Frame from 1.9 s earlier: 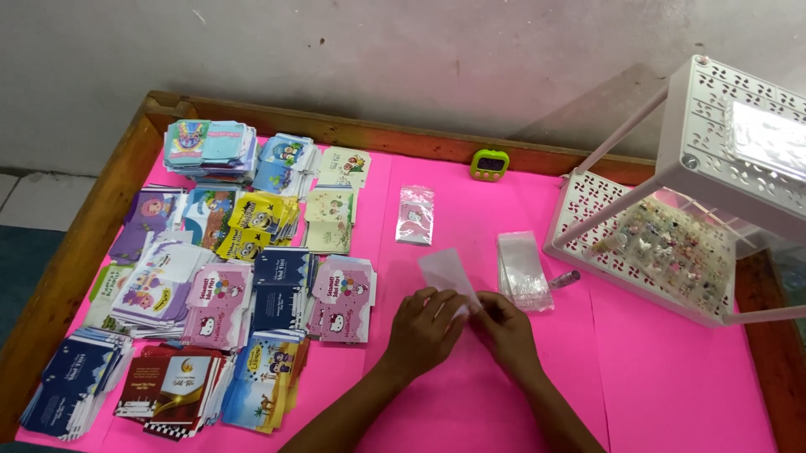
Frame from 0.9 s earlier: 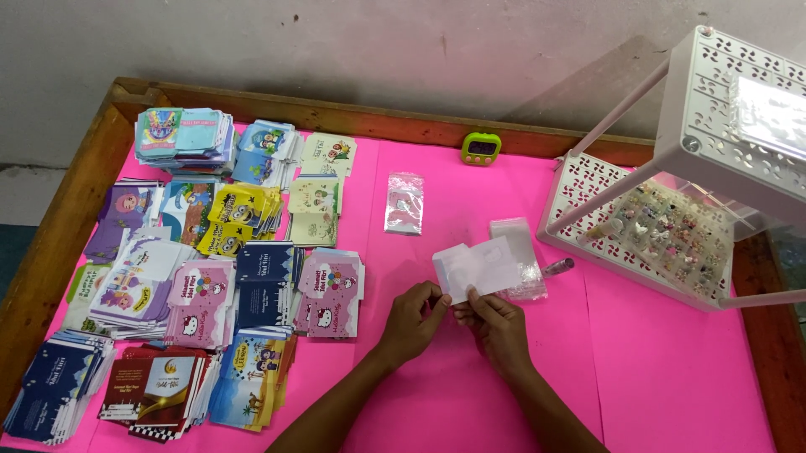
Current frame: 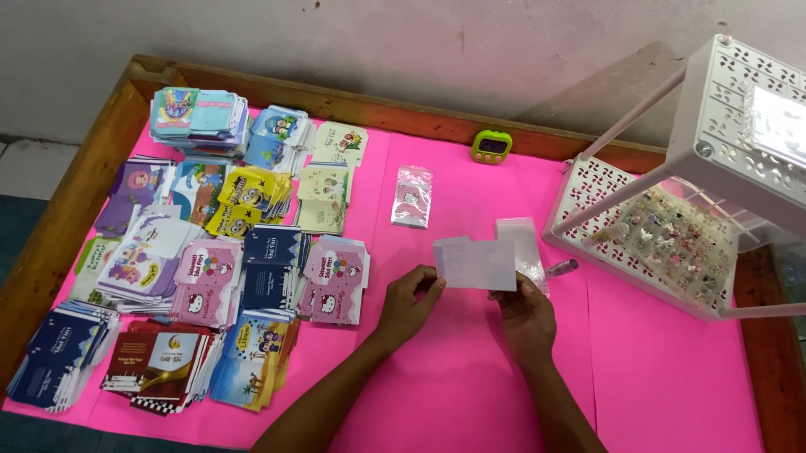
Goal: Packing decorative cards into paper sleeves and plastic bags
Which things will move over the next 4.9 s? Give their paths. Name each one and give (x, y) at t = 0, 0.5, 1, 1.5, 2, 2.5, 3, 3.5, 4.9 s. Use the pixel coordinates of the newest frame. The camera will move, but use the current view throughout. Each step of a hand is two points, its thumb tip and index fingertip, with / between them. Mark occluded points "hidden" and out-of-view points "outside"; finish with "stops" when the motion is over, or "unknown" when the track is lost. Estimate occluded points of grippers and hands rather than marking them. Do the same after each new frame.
pink Hello Kitty paper sleeve: (475, 264) (474, 283) (479, 285) (476, 285) (473, 285) (473, 286) (463, 278) stops
left hand: (441, 279)/(442, 284) (456, 295)/(458, 285) (461, 300)/(463, 294) (455, 297)/(459, 295) (454, 295)/(457, 296) (453, 295)/(456, 296) (442, 284)/(447, 284) stops
right hand: (525, 288)/(505, 273) (476, 293)/(475, 280) (470, 289)/(474, 287) (468, 290)/(474, 289) (462, 293)/(471, 291) (461, 292)/(470, 290) (460, 300)/(466, 285) (461, 302)/(467, 289) (460, 307)/(468, 299)

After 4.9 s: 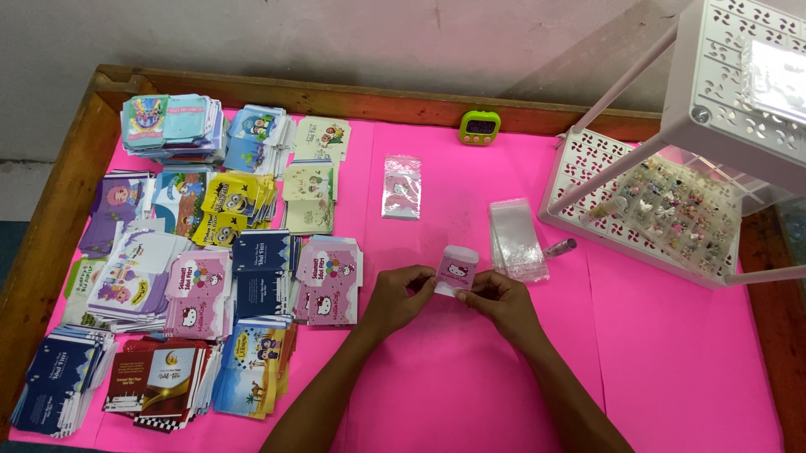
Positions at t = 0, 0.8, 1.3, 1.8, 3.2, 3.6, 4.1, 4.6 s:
pink Hello Kitty paper sleeve: (456, 272) (458, 274) (459, 281) (461, 285) (458, 278) (444, 301) (438, 307) (423, 291)
left hand: (434, 277)/(439, 279) (434, 278)/(439, 280) (435, 286)/(438, 286) (436, 290)/(439, 290) (433, 286)/(437, 284) (445, 285)/(443, 266) (447, 283)/(449, 282) (419, 263)/(421, 264)
right hand: (456, 298)/(464, 289) (455, 298)/(468, 297) (459, 292)/(471, 301) (465, 287)/(475, 300) (471, 274)/(464, 277) (457, 288)/(448, 287) (453, 294)/(443, 300) (453, 299)/(442, 302)

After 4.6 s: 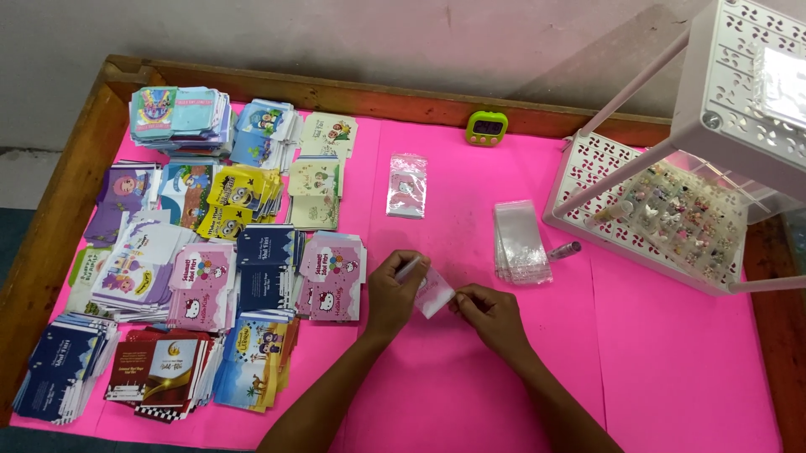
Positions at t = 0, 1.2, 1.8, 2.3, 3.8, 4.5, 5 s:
pink Hello Kitty paper sleeve: (428, 289) (449, 308) (454, 311) (455, 312) (444, 286) (444, 308) (417, 288)
left hand: (425, 261)/(427, 262) (454, 287)/(457, 283) (454, 290)/(461, 285) (455, 288)/(462, 282) (435, 266)/(434, 265) (453, 285)/(453, 283) (420, 264)/(421, 261)
right hand: (458, 298)/(447, 301) (462, 290)/(463, 285) (460, 292)/(462, 290) (459, 289)/(462, 287) (473, 290)/(469, 289) (457, 299)/(451, 302) (461, 298)/(451, 299)

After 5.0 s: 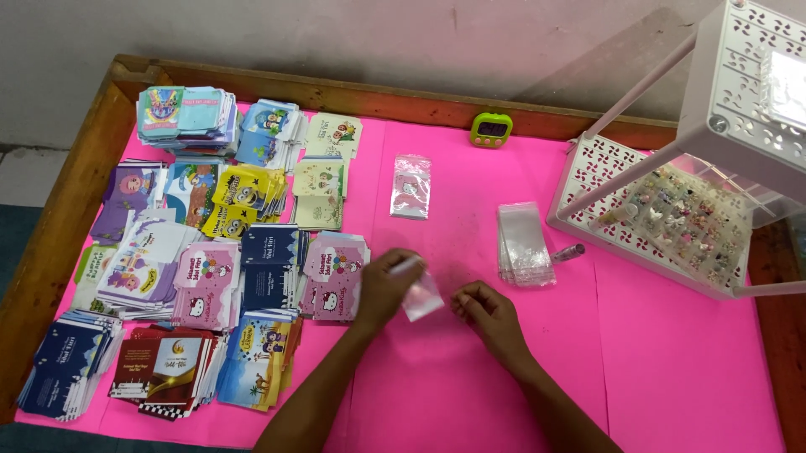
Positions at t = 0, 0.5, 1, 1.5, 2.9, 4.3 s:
pink Hello Kitty paper sleeve: (418, 289) (467, 275) (466, 269) (474, 289) (466, 287) (477, 272)
clear plastic bag: (525, 244) (525, 244) (525, 244) (525, 244) (522, 239) (421, 242)
left hand: (422, 265)/(423, 262) (460, 293)/(456, 296) (451, 283)/(452, 282) (451, 294)/(453, 291) (453, 288)/(459, 280) (417, 254)/(416, 239)
right hand: (462, 299)/(452, 300) (466, 289)/(474, 289) (482, 280)/(471, 286) (486, 278)/(483, 273) (518, 264)/(516, 258) (493, 274)/(497, 263)

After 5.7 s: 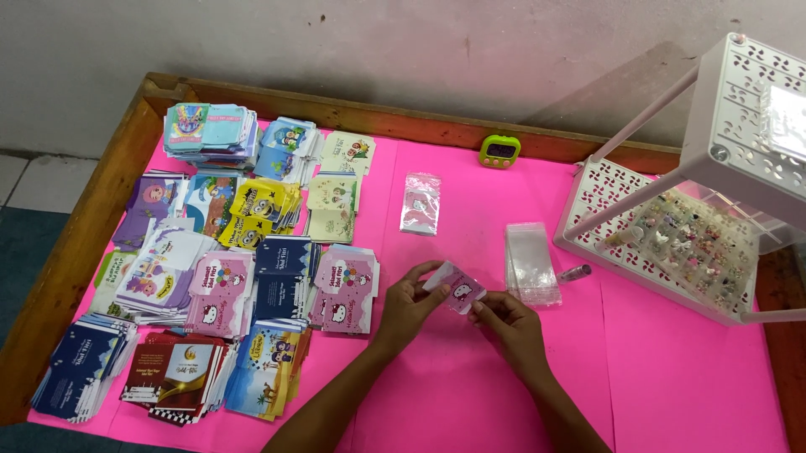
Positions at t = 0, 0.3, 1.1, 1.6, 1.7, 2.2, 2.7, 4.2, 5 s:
pink Hello Kitty paper sleeve: (455, 287) (458, 284) (466, 280) (466, 281) (467, 283) (471, 285) (468, 282) (462, 278) (470, 285)
clear plastic bag: (463, 287) (468, 290) (475, 288) (477, 289) (477, 290) (477, 289) (477, 287) (472, 269) (477, 271)
left hand: (449, 289)/(444, 263) (460, 299)/(455, 278) (456, 294)/(455, 293) (457, 297)/(452, 293) (459, 298)/(453, 296) (458, 299)/(459, 291) (458, 296)/(457, 291) (445, 294)/(442, 283) (462, 301)/(460, 299)
right hand: (477, 307)/(475, 304) (476, 304)/(476, 309) (479, 305)/(479, 296) (481, 307)/(480, 296) (482, 309)/(482, 299) (478, 311)/(483, 304) (483, 305)/(483, 299) (540, 281)/(499, 275) (489, 299)/(487, 295)

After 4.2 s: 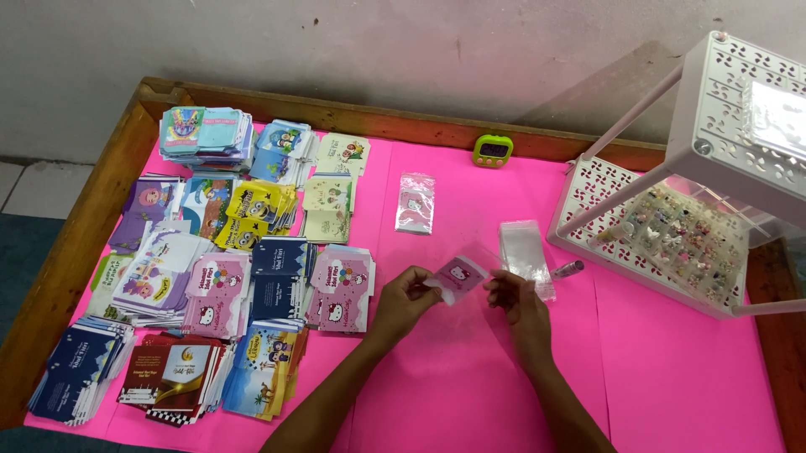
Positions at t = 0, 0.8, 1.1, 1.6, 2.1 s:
pink Hello Kitty paper sleeve: (456, 277) (464, 283) (463, 288) (455, 282) (443, 226)
clear plastic bag: (466, 268) (471, 270) (467, 275) (459, 271) (446, 215)
left hand: (439, 293)/(437, 282) (456, 299)/(454, 297) (444, 288)/(446, 284) (435, 285)/(437, 283) (430, 282)/(422, 261)
right hand: (532, 279)/(492, 273) (482, 297)/(481, 293) (475, 299)/(475, 302) (467, 298)/(466, 295) (453, 242)/(454, 237)

